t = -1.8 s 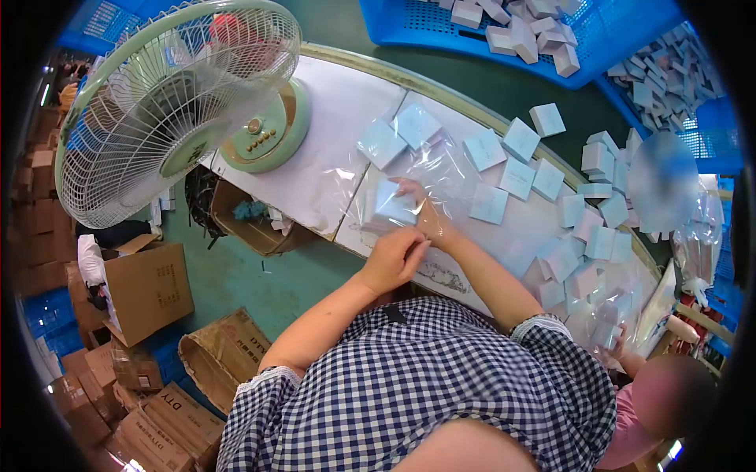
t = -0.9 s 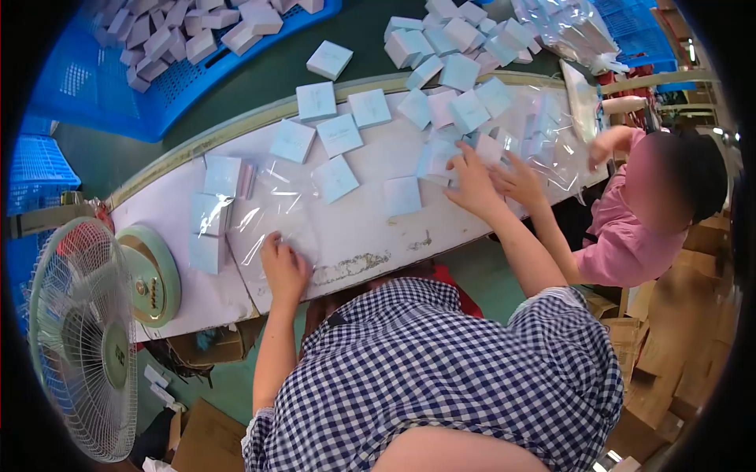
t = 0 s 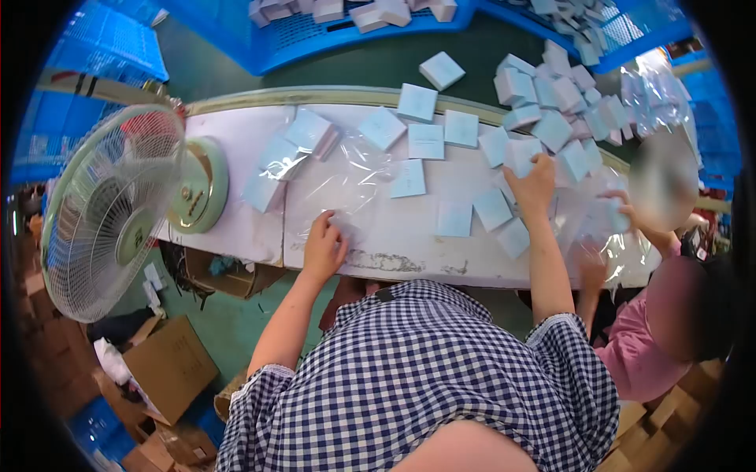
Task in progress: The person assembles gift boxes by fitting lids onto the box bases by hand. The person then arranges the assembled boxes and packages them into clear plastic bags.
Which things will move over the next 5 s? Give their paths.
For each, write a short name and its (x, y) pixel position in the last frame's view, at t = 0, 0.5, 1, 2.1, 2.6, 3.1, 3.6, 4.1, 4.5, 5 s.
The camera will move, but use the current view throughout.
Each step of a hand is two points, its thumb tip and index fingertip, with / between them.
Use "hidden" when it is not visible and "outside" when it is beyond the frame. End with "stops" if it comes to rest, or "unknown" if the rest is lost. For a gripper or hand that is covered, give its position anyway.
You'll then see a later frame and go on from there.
clear plastic bag: (321, 175) (305, 176) (319, 188) (336, 179) (341, 185) (348, 182) (334, 185) (330, 179) (345, 184) (348, 186)
pale blue gift box: (523, 157) (346, 198) (341, 190) (356, 145) stops
pale blue gift box: hidden hidden hidden hidden hidden (598, 118) (416, 186) (338, 186) (332, 174) (332, 174)
left hand: (343, 238)/(335, 236) (309, 231)/(305, 236) (359, 258)/(349, 258) (348, 254)/(337, 255) (350, 238)/(346, 236) (352, 234)/(350, 223) (352, 235)/(347, 240) (369, 249)/(364, 250) (349, 248)/(339, 254) (359, 247)/(350, 248)
right hand: (509, 169)/(534, 159) (353, 234)/(362, 202) (349, 213)/(354, 188) (350, 183)/(360, 170) (485, 234)/(499, 218) (581, 136)/(602, 124) (438, 208)/(444, 166) (348, 217)/(356, 182) (387, 238)/(387, 221) (546, 180)/(572, 172)

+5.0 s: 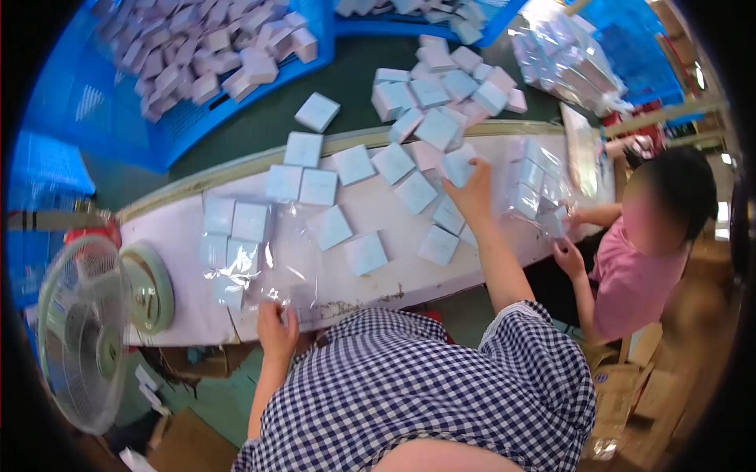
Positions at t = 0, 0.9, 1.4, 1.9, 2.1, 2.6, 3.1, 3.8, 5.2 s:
clear plastic bag: (260, 257) (245, 258) (250, 253) (260, 252) (254, 248) (258, 250) (248, 249) (241, 255) (251, 253)
pale blue gift box: (459, 165) (259, 290) (237, 283) stops
pale blue gift box: hidden hidden hidden hidden hidden hidden (405, 152) (307, 266) (291, 229)
left hand: (288, 308)/(281, 312) (289, 309)/(285, 311) (282, 317)/(277, 321) (287, 313)/(282, 318) (285, 312)/(281, 316) (288, 309)/(283, 313) (292, 291)/(281, 269) (274, 284)/(271, 285) (295, 298)/(291, 296)
right hand: (449, 178)/(473, 160) (290, 305)/(280, 286) (285, 317)/(271, 300) (428, 194)/(447, 167) (429, 200)/(441, 173) (394, 152)/(417, 106) (415, 167)/(418, 144) (327, 288)/(319, 265) (296, 255)/(311, 242)

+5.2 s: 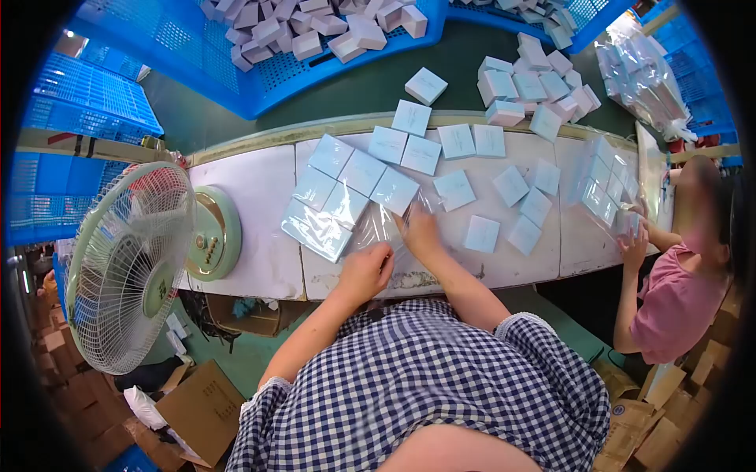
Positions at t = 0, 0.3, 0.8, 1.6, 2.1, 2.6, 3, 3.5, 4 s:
clear plastic bag: (352, 206) (356, 208) (367, 205) (354, 203) (359, 208) (358, 204) (365, 199) (361, 194) (350, 202)
pale blue-pink gift box: hidden hidden (517, 124) (509, 147) (383, 227) (368, 221) (370, 213) stops
pale blue gift box: (546, 122) (546, 122) (546, 122) (546, 122) (546, 122) (546, 122) (545, 123) (522, 96) (409, 253)
left hand: (391, 260)/(387, 256) (380, 259)/(375, 256) (388, 259)/(384, 257) (390, 257)/(386, 254) (395, 257)/(392, 253) (388, 253)/(386, 250) (389, 247)/(387, 247) (391, 261)/(380, 251) (382, 267)/(376, 269)
right hand: (390, 219)/(407, 210) (410, 227)/(416, 209) (523, 129)/(530, 120) (498, 168)/(513, 143) (396, 254)/(409, 226) (391, 249)/(394, 235) (531, 134)/(548, 123) (515, 110)/(535, 95) (430, 259)/(418, 235)

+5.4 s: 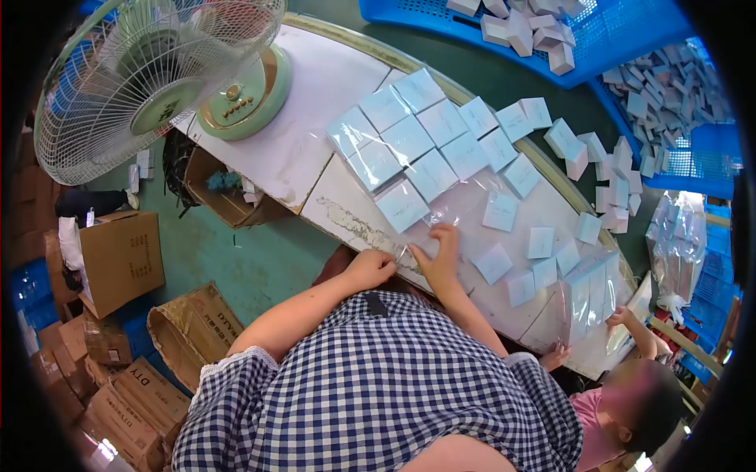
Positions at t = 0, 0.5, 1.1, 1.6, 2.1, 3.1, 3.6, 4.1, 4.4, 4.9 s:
clear plastic bag: (408, 159) (406, 153) (421, 150) (421, 152) (421, 147) (416, 166) (413, 161) (405, 157) (480, 152) (708, 243)
pale blue gift box: (418, 91) (429, 99) (462, 103) (462, 104) (462, 104) (461, 132) (453, 121) (443, 112) (536, 99) hidden
pale blue gift box: (384, 109) (391, 106) (424, 98) (424, 100) (424, 100) (421, 122) (412, 114) (401, 108) (475, 75) hidden
pale blue gift box: (352, 131) (352, 118) (383, 96) (385, 97) (385, 97) (382, 117) (374, 112) (361, 109) (416, 61) hidden
pale blue gift box: (442, 123) (441, 135) (463, 140) (463, 140) (463, 140) (453, 167) (449, 158) (437, 147) (518, 159) hidden
pale blue gift box: (408, 140) (401, 142) (423, 134) (424, 136) (424, 136) (413, 159) (409, 151) (395, 144) (459, 137) hidden
pale blue gift box: (374, 165) (361, 154) (382, 131) (383, 133) (383, 133) (370, 152) (367, 148) (350, 143) (398, 117) hidden
pale blue gift box: (465, 156) (452, 173) (462, 178) (462, 178) (462, 178) (443, 203) (443, 195) (426, 188) (491, 218) hidden
pale blue-pink gift box: (431, 175) (413, 182) (422, 175) (423, 176) (423, 176) (404, 198) (404, 191) (386, 186) (440, 197) hidden
pale blue gift box: (402, 205) (375, 192) (382, 171) (381, 173) (381, 173) (369, 198) (370, 192) (350, 187) (399, 192) hidden
left hand: (394, 266)/(390, 272) (375, 225)/(357, 203) (357, 214)/(344, 207) (346, 217)/(350, 229) (332, 221)/(337, 223) (339, 222)/(335, 223) (347, 190)/(349, 192) (338, 202)/(333, 173) (390, 195)/(387, 154) (573, 255)/(586, 203)
right hand: (407, 244)/(424, 226) (417, 226)/(421, 207) (403, 240)/(403, 227) (349, 232)/(350, 227) (459, 373)/(460, 370) (467, 242)/(468, 238) (475, 212)/(473, 217) (469, 200)/(462, 209) (494, 254)/(511, 217) (696, 291)/(698, 275)

